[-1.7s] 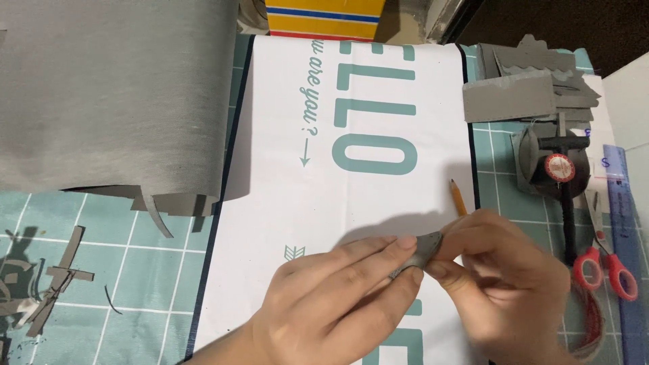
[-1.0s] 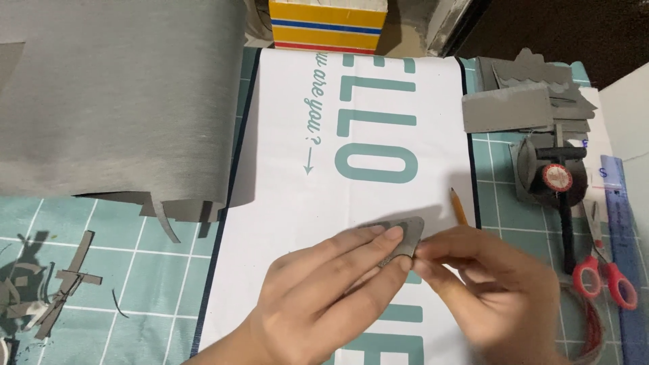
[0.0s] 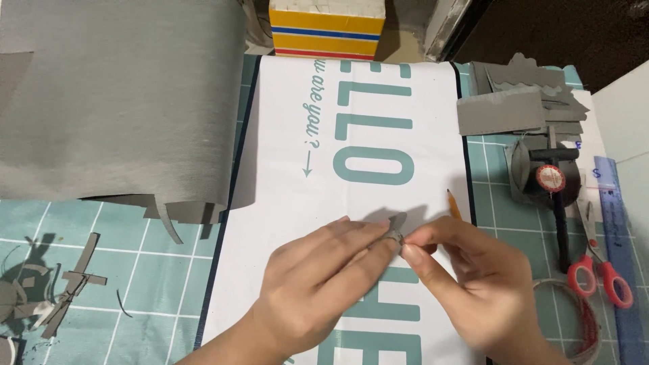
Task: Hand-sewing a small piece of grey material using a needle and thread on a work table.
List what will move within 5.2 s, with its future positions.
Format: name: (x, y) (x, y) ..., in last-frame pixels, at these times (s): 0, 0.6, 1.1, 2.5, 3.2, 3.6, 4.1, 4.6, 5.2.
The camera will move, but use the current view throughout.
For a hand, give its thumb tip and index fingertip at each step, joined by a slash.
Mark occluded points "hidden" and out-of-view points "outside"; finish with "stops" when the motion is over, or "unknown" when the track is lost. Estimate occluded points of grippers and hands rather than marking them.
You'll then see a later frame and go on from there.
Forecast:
small grey fabric piece: (391, 233) (403, 279) (393, 285) (396, 266) (386, 270) (408, 263) (401, 260) (391, 264) (390, 265)
sewing needle with thread: (402, 241) (410, 242) (405, 234) (405, 230) (372, 274) (417, 246) (403, 233) (393, 239) (396, 240)
left hand: (367, 261)/(388, 247) (397, 255)/(387, 240) (391, 250)/(384, 242) (381, 236)/(393, 229) (391, 243)/(386, 245) (387, 253)/(392, 237) (385, 240)/(387, 230) (382, 236)/(385, 221) (382, 240)/(382, 231)
right hand: (411, 255)/(414, 252) (419, 253)/(419, 254) (414, 248)/(418, 238) (428, 247)/(421, 229) (385, 283)/(383, 283) (432, 239)/(436, 228) (416, 251)/(418, 244) (406, 253)/(409, 250) (409, 250)/(412, 251)

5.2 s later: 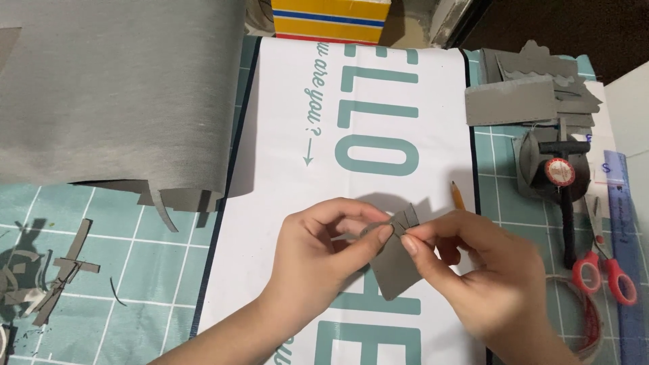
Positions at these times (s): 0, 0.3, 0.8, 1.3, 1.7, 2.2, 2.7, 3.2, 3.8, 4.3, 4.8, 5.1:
small grey fabric piece: (393, 258) (394, 248) (396, 247) (397, 241) (393, 236) (406, 233) (382, 220) (399, 224) (388, 217) (398, 223) (397, 239) (388, 230)
left hand: (386, 231)/(386, 222) (384, 235)/(393, 230) (383, 243)/(398, 235) (384, 239)/(389, 232) (377, 234)/(384, 229) (386, 253)/(396, 242) (363, 231)/(375, 226) (375, 248)/(390, 236) (376, 263)/(394, 238) (391, 262)/(404, 245) (391, 249)/(396, 236) (377, 229)/(376, 207)
right hand: (413, 242)/(416, 244) (415, 245)/(419, 244) (413, 243)/(417, 249) (420, 245)/(415, 229) (412, 248)/(417, 243) (414, 250)/(421, 249) (405, 252)/(409, 240) (412, 249)/(415, 242) (405, 247)/(408, 232) (412, 255)/(411, 257) (407, 249)/(404, 250) (414, 250)/(414, 238)

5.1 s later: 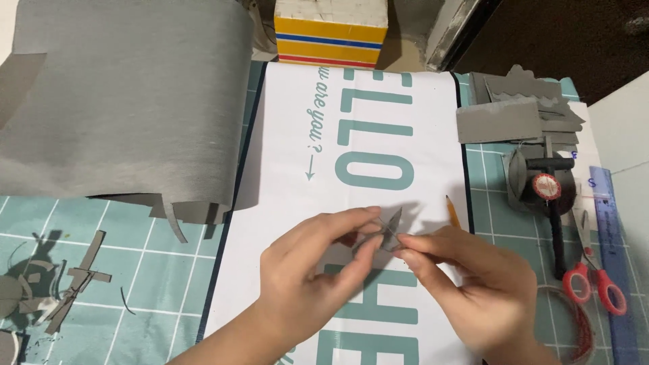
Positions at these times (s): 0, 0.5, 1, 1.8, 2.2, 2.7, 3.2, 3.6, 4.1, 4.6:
small grey fabric piece: (383, 239) (378, 252) (389, 262) (397, 283) (403, 293) (399, 300) (381, 292) (372, 271) (378, 260) (385, 260)
sewing needle with thread: (393, 235) (396, 250) (424, 229) (466, 197) (480, 191) (488, 197) (456, 195) (396, 240) (409, 249) (419, 245)
left hand: (373, 238)/(372, 217) (377, 246)/(378, 228) (393, 261)/(398, 237) (406, 277)/(394, 215) (400, 270)/(386, 204) (396, 266)/(395, 226) (392, 248)/(393, 254) (383, 233)/(380, 239) (372, 220)/(385, 215) (387, 240)/(400, 227)
right hand: (409, 258)/(408, 247) (407, 264)/(412, 252) (411, 253)/(429, 232) (461, 209)/(454, 220) (462, 215)/(477, 219) (467, 220)/(485, 212) (462, 204)/(456, 216) (409, 250)/(398, 250) (414, 241)/(409, 244) (427, 237)/(418, 237)

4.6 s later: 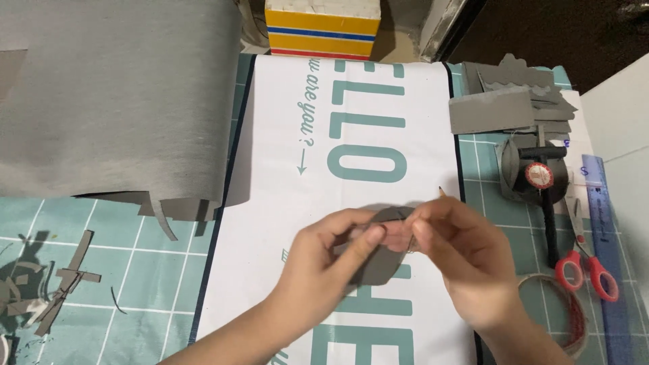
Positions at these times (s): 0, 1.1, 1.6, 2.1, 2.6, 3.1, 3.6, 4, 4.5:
small grey fabric piece: (377, 253) (382, 275) (380, 266) (380, 265) (381, 267) (390, 243) (397, 250) (393, 270) (381, 286)
sewing needle with thread: (412, 237) (402, 224) (391, 229) (391, 228) (394, 228) (391, 240) (411, 223) (427, 210) (446, 194)
left hand: (379, 233)/(393, 219) (363, 222)/(359, 244) (370, 229)/(375, 227) (371, 231)/(372, 230) (374, 236)/(375, 234) (376, 257)/(382, 245) (383, 274)/(387, 259) (395, 261)/(399, 226) (383, 242)/(385, 249)
right hand: (420, 228)/(411, 229) (429, 231)/(430, 214) (404, 245)/(407, 238) (405, 241)/(408, 238) (406, 240)/(408, 235) (397, 254)/(407, 247) (407, 255)/(411, 248) (421, 253)/(419, 248) (452, 204)/(446, 200)

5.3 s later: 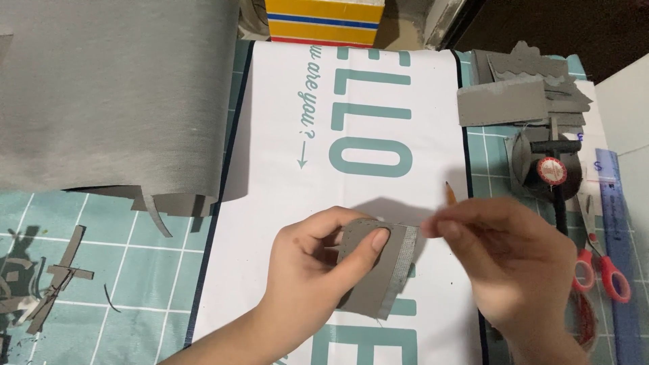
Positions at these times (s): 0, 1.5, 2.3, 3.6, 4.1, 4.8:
small grey fabric piece: (379, 272) (385, 263) (376, 223) (349, 213) (357, 224) (366, 239)
sewing needle with thread: (434, 221) (399, 233) hidden hidden (385, 218) (447, 169)
left hand: (381, 237)/(383, 239) (378, 250)/(384, 241) (380, 232)/(386, 223) (364, 224)/(379, 216) (366, 220)/(361, 220) (370, 217)/(367, 218)
right hand: (442, 224)/(442, 218) (413, 240)/(415, 240) (402, 223)/(399, 222) (387, 217)/(385, 210) (398, 226)/(401, 231) (447, 196)/(436, 192)

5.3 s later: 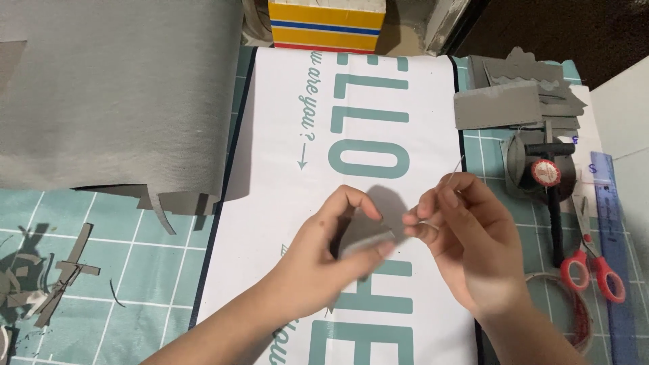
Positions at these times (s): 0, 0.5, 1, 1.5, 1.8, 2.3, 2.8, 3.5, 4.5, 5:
small grey fabric piece: (365, 235) (374, 247) (368, 253) (367, 257) (376, 238) (369, 237) (374, 254) (377, 256) (383, 245) (386, 224)
sewing needle with thread: (456, 168) (419, 206) (392, 212) (391, 214) (390, 224) stops
left hand: (387, 244)/(372, 225) (371, 216)/(379, 225) (364, 214)/(364, 207) (371, 223)/(368, 219) (370, 241)/(376, 235) (372, 230)/(375, 217) (368, 223)/(370, 213) (371, 225)/(369, 217) (375, 239)/(380, 235) (356, 225)/(373, 225)
right hand: (446, 198)/(440, 200) (429, 217)/(431, 206) (409, 222)/(413, 227) (408, 222)/(413, 233) (404, 233)/(414, 247) (401, 232)/(405, 242) (403, 231)/(410, 246) (403, 233)/(410, 246) (402, 236)/(407, 246) (396, 236)/(401, 245)

